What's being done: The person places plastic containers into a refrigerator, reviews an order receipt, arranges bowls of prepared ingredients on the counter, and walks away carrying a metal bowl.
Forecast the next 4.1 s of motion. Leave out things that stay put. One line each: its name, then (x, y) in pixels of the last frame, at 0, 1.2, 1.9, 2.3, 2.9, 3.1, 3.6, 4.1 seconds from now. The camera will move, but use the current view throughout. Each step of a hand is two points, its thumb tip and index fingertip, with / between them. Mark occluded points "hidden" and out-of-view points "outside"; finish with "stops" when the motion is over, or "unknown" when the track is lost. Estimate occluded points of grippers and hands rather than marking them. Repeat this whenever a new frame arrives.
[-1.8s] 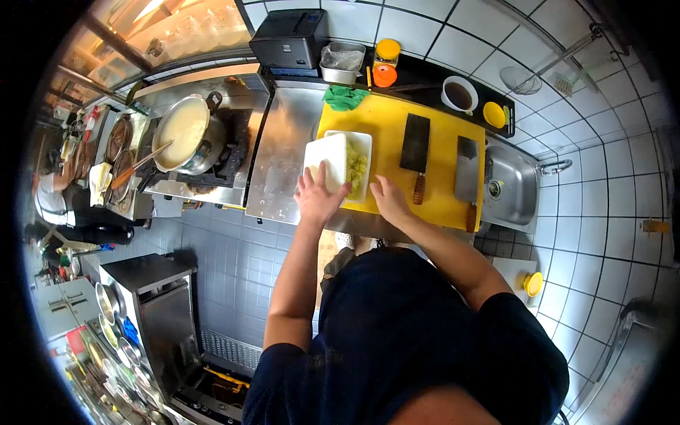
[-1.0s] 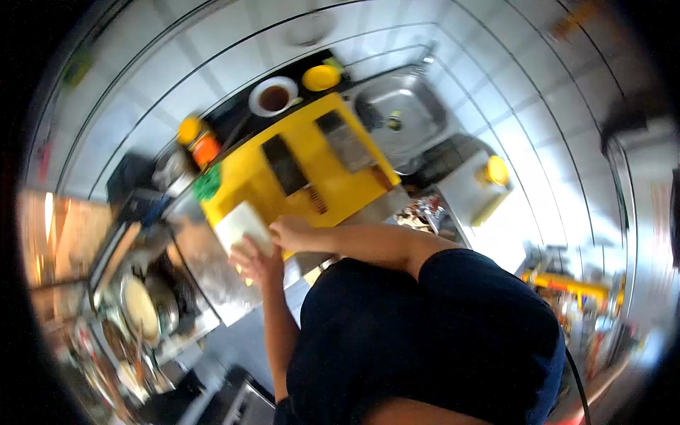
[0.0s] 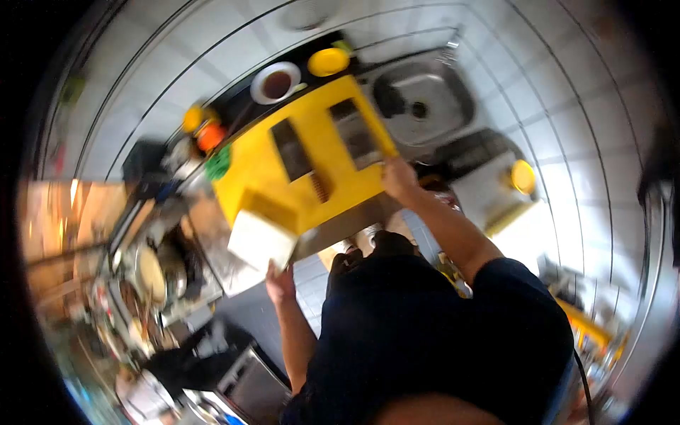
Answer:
small plastic food container: (263, 240) (259, 357) (267, 287) (280, 288) (338, 310) (395, 293) (507, 249) (522, 249)
small white container lid: (260, 243) (257, 358) (263, 288) (275, 287) (336, 306) (392, 289) (504, 245) (519, 245)
shiny cleaver with wooden handle: (358, 136) (245, 203) (282, 206) (377, 196) (539, 265) (559, 259) (554, 194) (544, 194)
large lidded plastic container: (517, 234) (517, 234) (517, 234) (517, 234) (517, 234) (517, 234) (517, 234) (531, 246)
left hand: (268, 264)/(271, 254) (269, 377)/(267, 360) (269, 317)/(271, 294) (272, 317)/(277, 295) (322, 334)/(329, 309) (371, 318)/(378, 296) (490, 270)/(491, 255) (506, 268)/(505, 254)
right hand: (385, 172)/(387, 165) (265, 238)/(267, 240) (299, 238)/(307, 231) (383, 256)/(389, 248) (516, 284)/(513, 283) (532, 281)/(532, 279) (550, 234)/(551, 222) (544, 232)/(542, 227)

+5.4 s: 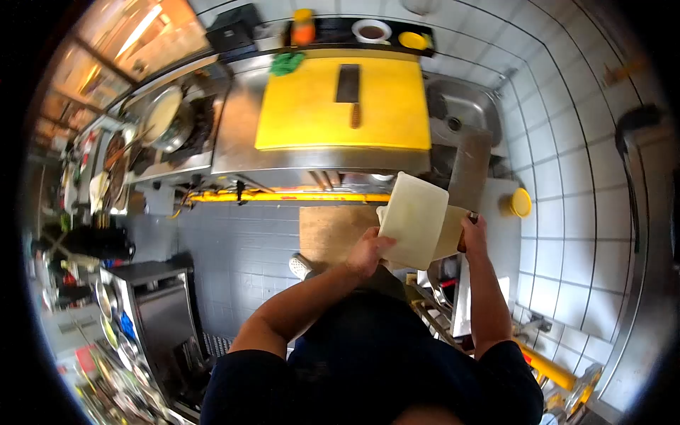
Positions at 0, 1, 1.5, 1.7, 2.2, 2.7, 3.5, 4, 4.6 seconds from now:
small plastic food container: (413, 221) (155, 291) (118, 297) (108, 290) (88, 284) (77, 295) (76, 304) (74, 306) (75, 309)
small white container lid: (413, 220) (155, 291) (117, 297) (108, 290) (88, 284) (77, 295) (76, 304) (74, 307) (75, 310)
shiny cleaver with wooden handle: (470, 173) (137, 238) (97, 259) (87, 257) (72, 262) (68, 284) (72, 308) (72, 313) (74, 321)
large lidded plastic container: (446, 234) (173, 274) (123, 274) (111, 267) (87, 265) (77, 277) (75, 290) (73, 295) (73, 300)
left hand: (392, 241)/(394, 229) (160, 312)/(165, 304) (121, 310)/(127, 304) (111, 302)/(116, 298) (89, 294)/(94, 292) (76, 297)/(81, 297) (74, 301)/(79, 304) stops
right hand: (463, 218)/(464, 215) (167, 250)/(167, 248) (114, 258)/(116, 256) (102, 255)/(104, 252) (82, 256)/(83, 255) (73, 275)/(74, 273) (73, 295)/(75, 295) (72, 301)/(74, 301) (73, 310)/(75, 310)

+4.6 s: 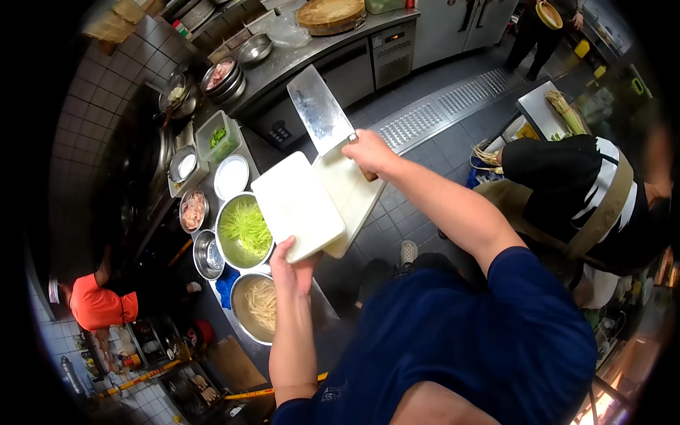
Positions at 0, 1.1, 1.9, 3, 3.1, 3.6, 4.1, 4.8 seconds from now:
small plastic food container: (300, 207) (307, 22) outside outside outside outside outside outside
small white container lid: (299, 206) (307, 22) outside outside outside outside outside outside
shiny cleaver with wooden handle: (321, 112) outside outside outside stops
large lidded plastic container: (351, 197) (340, 23) outside outside stops
left hand: (289, 239)/(294, 223) (297, 27)/(302, 33) outside (288, 2)/(292, 6) (288, 2)/(292, 6) outside outside outside
right hand: (346, 148)/(351, 147) (344, 6)/(345, 8) outside outside outside outside outside outside

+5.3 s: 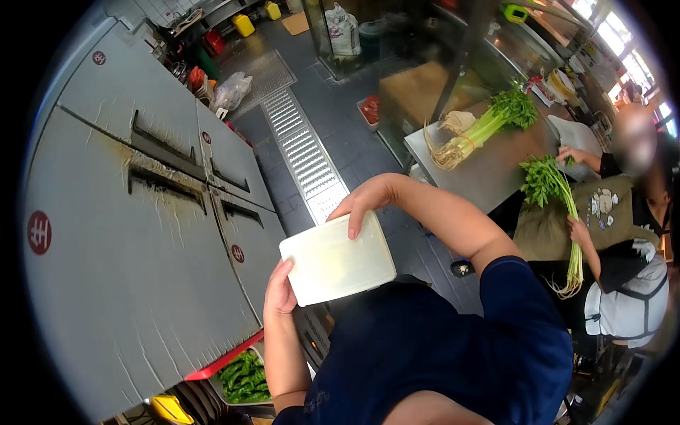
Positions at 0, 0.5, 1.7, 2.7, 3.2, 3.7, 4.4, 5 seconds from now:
small plastic food container: (338, 258) (259, 163) (161, 107) hidden hidden hidden hidden hidden
small white container lid: (338, 258) (259, 163) (160, 107) hidden hidden hidden hidden hidden
grey upper refrigerator door: (138, 90) (138, 90) (176, 21) (141, 64) (144, 109) stops
left hand: (289, 262)/(301, 249) (229, 187)/(242, 178) (166, 111)/(171, 120) (117, 122)/(128, 128) (399, 258)/(398, 253) (349, 411)/(353, 408) outside outside
right hand: (352, 237)/(332, 236) (241, 137)/(241, 146) (234, 56)/(226, 62) (204, 86)/(190, 86) (154, 141)/(153, 137) (172, 196)/(179, 179) (224, 261)/(221, 243) (242, 257)/(238, 238)

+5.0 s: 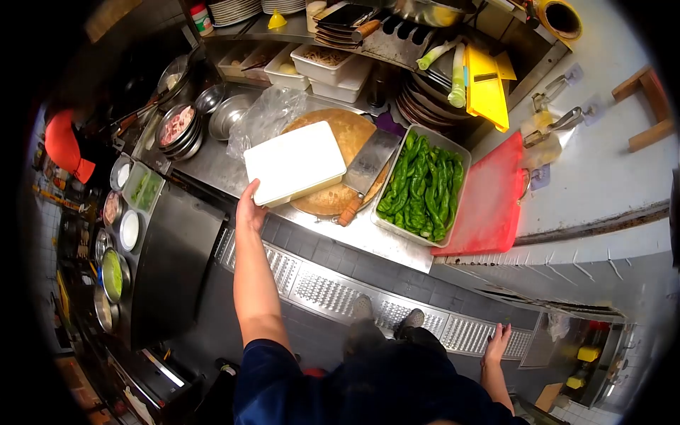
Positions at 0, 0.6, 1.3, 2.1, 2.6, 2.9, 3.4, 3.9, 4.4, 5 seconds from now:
large lidded plastic container: (295, 164) (287, 191) (298, 278) (477, 368) (491, 374) (490, 373) (507, 365) (531, 362) (541, 361) (549, 363)
left hand: (256, 182)/(261, 181) (260, 223)/(261, 210) (273, 323)/(268, 298) (464, 407)/(455, 386) (474, 410)/(466, 389) (475, 404)/(470, 386) (513, 394)/(486, 384) (534, 384)/(529, 366) (550, 368)/(552, 348) (523, 314)/(514, 300)
right hand: (501, 325)/(508, 324) (493, 322)/(502, 318) (462, 305)/(460, 293) (507, 340)/(493, 334) (529, 347)/(511, 352) (531, 354)/(514, 355) (544, 363)/(530, 359) (558, 355)/(545, 354) (560, 362)/(551, 354) (567, 369)/(561, 361)

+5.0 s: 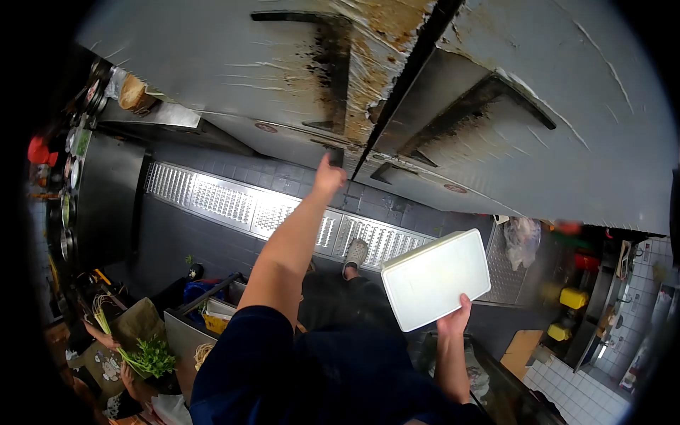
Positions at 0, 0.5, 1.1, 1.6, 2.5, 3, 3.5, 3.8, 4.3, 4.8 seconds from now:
large lidded plastic container: (436, 278) (428, 276) (307, 242) (274, 222) (275, 174) (279, 169) (287, 140) (293, 121) hidden hidden
grey lower refrigerator door: (289, 146) (270, 163) (229, 186) (234, 183) stops
left hand: (344, 173)/(330, 155) (316, 208)/(315, 198) (173, 280)/(181, 267) (192, 267)/(202, 261) (263, 196)/(264, 189) (260, 182)/(263, 179) (270, 182)/(265, 181) (282, 197)/(272, 189) (294, 200)/(279, 187) (292, 199)/(279, 187)
right hand: (462, 296)/(457, 278) (456, 288)/(450, 271) (329, 233)/(327, 226) (285, 205)/(285, 209) (285, 159)/(287, 164) (291, 154)/(290, 154) (298, 127)/(295, 128) (301, 108)/(293, 108) (300, 87)/(294, 87) (291, 82)/(287, 83)

